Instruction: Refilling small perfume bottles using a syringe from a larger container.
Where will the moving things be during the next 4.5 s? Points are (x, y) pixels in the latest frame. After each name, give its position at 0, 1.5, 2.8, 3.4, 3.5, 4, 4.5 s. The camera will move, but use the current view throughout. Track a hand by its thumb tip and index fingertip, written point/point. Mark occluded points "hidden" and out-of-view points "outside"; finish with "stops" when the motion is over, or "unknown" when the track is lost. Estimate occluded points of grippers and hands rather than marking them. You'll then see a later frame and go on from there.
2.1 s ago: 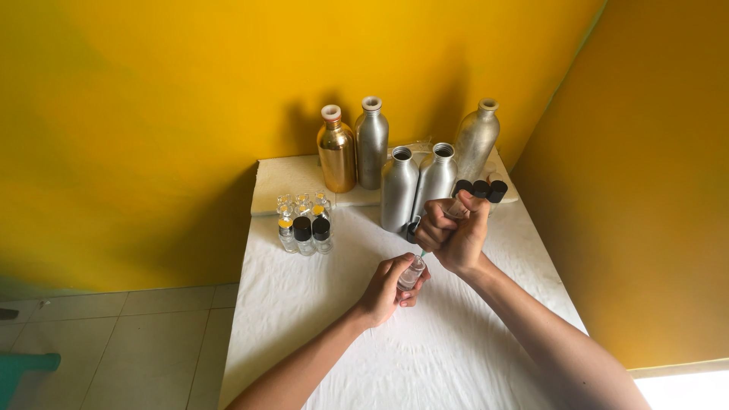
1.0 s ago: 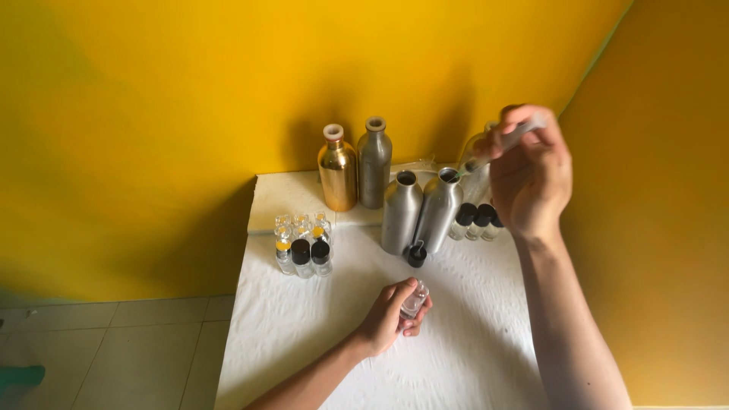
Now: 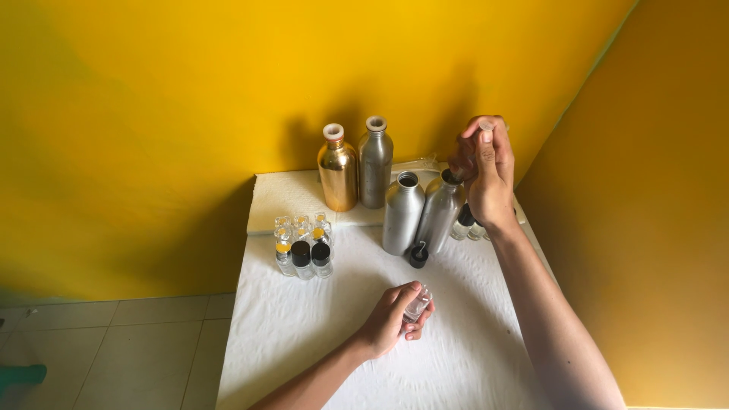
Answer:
clear plastic syringe with green needle hub: (470, 151) (484, 147) (499, 143) (554, 184) (545, 201) (457, 240) (439, 255)
left hand: (418, 286)/(427, 308) (419, 289)/(426, 310) (420, 290)/(427, 311) (417, 291)/(425, 316) (414, 288)/(422, 313) (411, 284)/(422, 306) (404, 278)/(408, 291)
right hand: (485, 131)/(465, 139) (509, 127)/(491, 129) (531, 123)/(509, 119) (610, 182)/(594, 160) (598, 192)/(581, 162) (490, 202)/(459, 238) (486, 220)/(441, 263)

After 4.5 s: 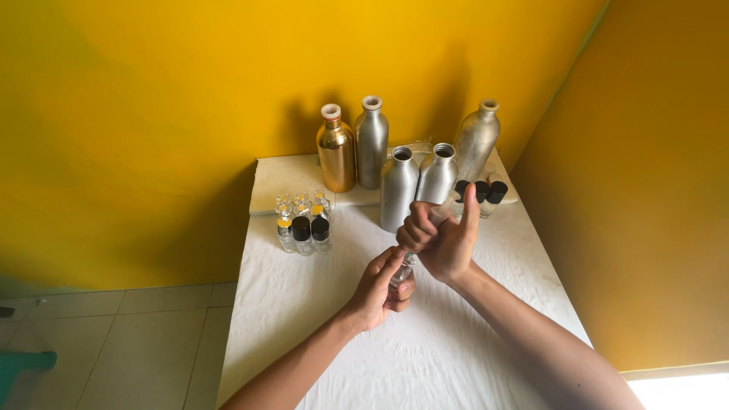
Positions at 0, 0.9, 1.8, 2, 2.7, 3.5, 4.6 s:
clear plastic syringe with green needle hub: (434, 223) (457, 217) (431, 234) (433, 236) (417, 220) stops
small clear glass perfume bottle: (401, 272) (415, 276) (413, 279) (413, 280) (406, 274) stops
left hand: (402, 249)/(406, 263) (408, 254)/(427, 272) (410, 261)/(430, 273) (409, 262)/(429, 272) (403, 258)/(422, 269) (405, 257)/(423, 273) (406, 262)/(420, 278)
right hand: (478, 187)/(436, 231) (486, 185)/(475, 220) (445, 204)/(432, 228) (449, 206)/(434, 232) (425, 199)/(404, 188) (429, 193)/(409, 195) (437, 194)/(417, 193)

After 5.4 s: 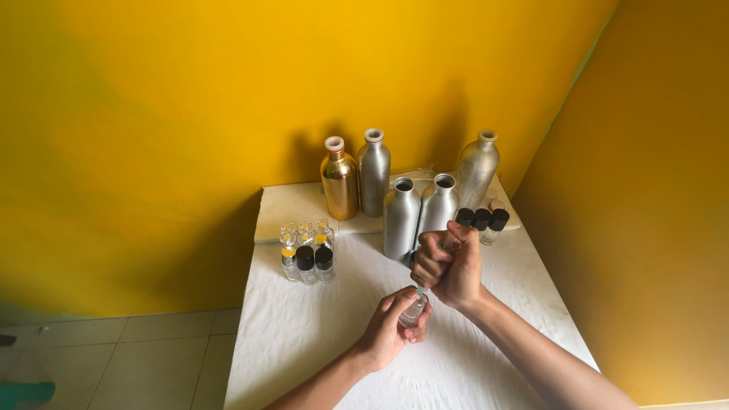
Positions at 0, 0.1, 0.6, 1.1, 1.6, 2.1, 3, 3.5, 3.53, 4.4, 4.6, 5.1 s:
clear plastic syringe with green needle hub: (441, 253) (441, 253) (419, 246) (416, 244) (512, 130) (467, 151) (463, 153) (465, 148) (465, 148) (466, 150) (474, 146) (470, 189)
right hand: (453, 225)/(452, 258) (451, 227)/(452, 258) (428, 235)/(410, 236) (425, 224)/(399, 217) (545, 108)/(535, 97) (472, 130)/(456, 132) (477, 130)/(463, 140) (480, 127)/(463, 133) (479, 127)/(462, 133) (483, 128)/(465, 126) (496, 124)/(480, 117) (500, 171)/(473, 159)

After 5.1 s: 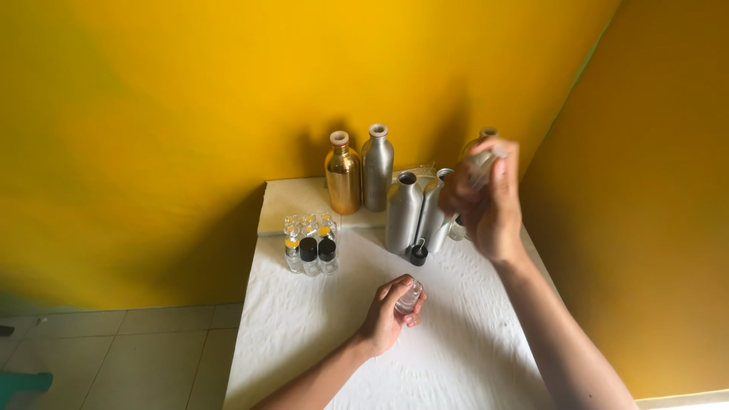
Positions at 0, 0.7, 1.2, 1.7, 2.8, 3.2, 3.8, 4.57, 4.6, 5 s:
clear plastic syringe with green needle hub: (473, 180) (444, 220) (444, 220) (437, 237) (455, 236) (454, 235) (429, 244) (428, 272) (427, 272) (417, 271)
small clear glass perfume bottle: (408, 298) (407, 295) (408, 295) (409, 289) (414, 291) (416, 296) (423, 290) (425, 305) (425, 307) (418, 298)
left hand: (408, 285)/(412, 297) (406, 279)/(414, 296) (407, 281)/(412, 296) (403, 268)/(416, 279) (419, 285)/(419, 285) (409, 279)/(427, 293) (429, 301)/(430, 279) (441, 286)/(440, 246) (439, 281)/(442, 247) (419, 264)/(439, 264)
right hand: (503, 162)/(476, 151) (467, 199)/(437, 213) (467, 204)/(437, 217) (476, 199)/(450, 246) (481, 203)/(470, 238) (476, 206)/(468, 239) (441, 215)/(435, 246) (444, 276)/(406, 288) (444, 275)/(403, 287) (427, 316)/(418, 301)

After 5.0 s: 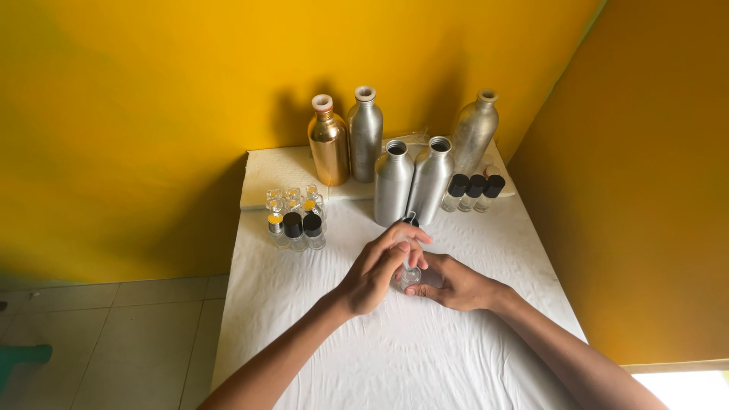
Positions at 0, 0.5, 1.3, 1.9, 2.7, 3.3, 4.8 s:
clear plastic syringe with green needle hub: (406, 249) (395, 207) (377, 88) (393, 125) (386, 120) (386, 118) (388, 99)
small clear glass perfume bottle: (409, 277) (402, 274) (394, 273) (392, 275) (393, 274) (394, 271) (400, 262)
left hand: (407, 242)/(428, 241) (391, 183)/(414, 187) (369, 53)/(399, 58) (404, 97)/(423, 90) (384, 88)/(403, 98) (388, 91)/(405, 104) (396, 84)/(410, 77)
right hand: (417, 294)/(409, 280) (405, 283)/(395, 260) (395, 278)/(379, 262) (394, 281)/(377, 267) (395, 276)/(380, 267) (396, 274)/(379, 261) (402, 258)/(382, 252)

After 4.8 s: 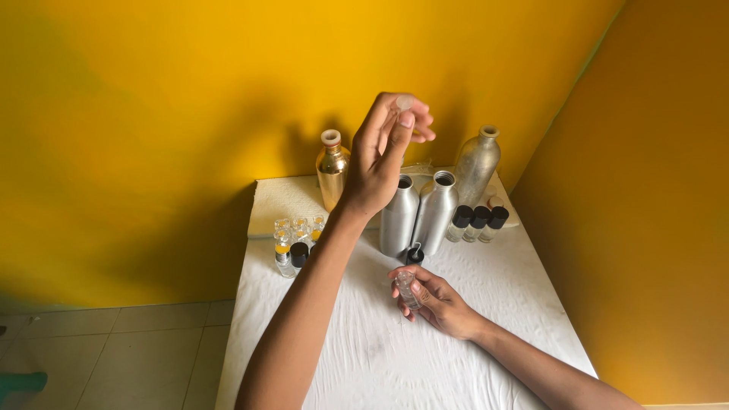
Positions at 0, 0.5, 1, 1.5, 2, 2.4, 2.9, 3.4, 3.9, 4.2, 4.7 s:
clear plastic syringe with green needle hub: (402, 132) (368, 202) (376, 222) (382, 227) (388, 243) (388, 247) (386, 247) (389, 249) (390, 249) (400, 244) (410, 244)
small clear glass perfume bottle: (408, 289) (408, 297) (408, 308) (413, 308) stops
left hand: (411, 119)/(424, 111) (356, 177)/(381, 191) (358, 186)/(383, 213) (357, 188)/(390, 219) (376, 200)/(390, 234) (380, 205)/(383, 241) (380, 210)/(384, 236) (389, 219)/(386, 232) (388, 221)/(388, 230) (389, 220)/(403, 227) (407, 215)/(429, 225)
right hand: (411, 285)/(390, 278) (413, 284)/(386, 284) (417, 288)/(386, 295) (424, 290)/(397, 289) (426, 321)/(398, 295) (427, 322)/(399, 301) (427, 319)/(399, 298) (427, 317)/(399, 298) (426, 315)/(399, 292) (428, 318)/(401, 292) (428, 318)/(403, 298)

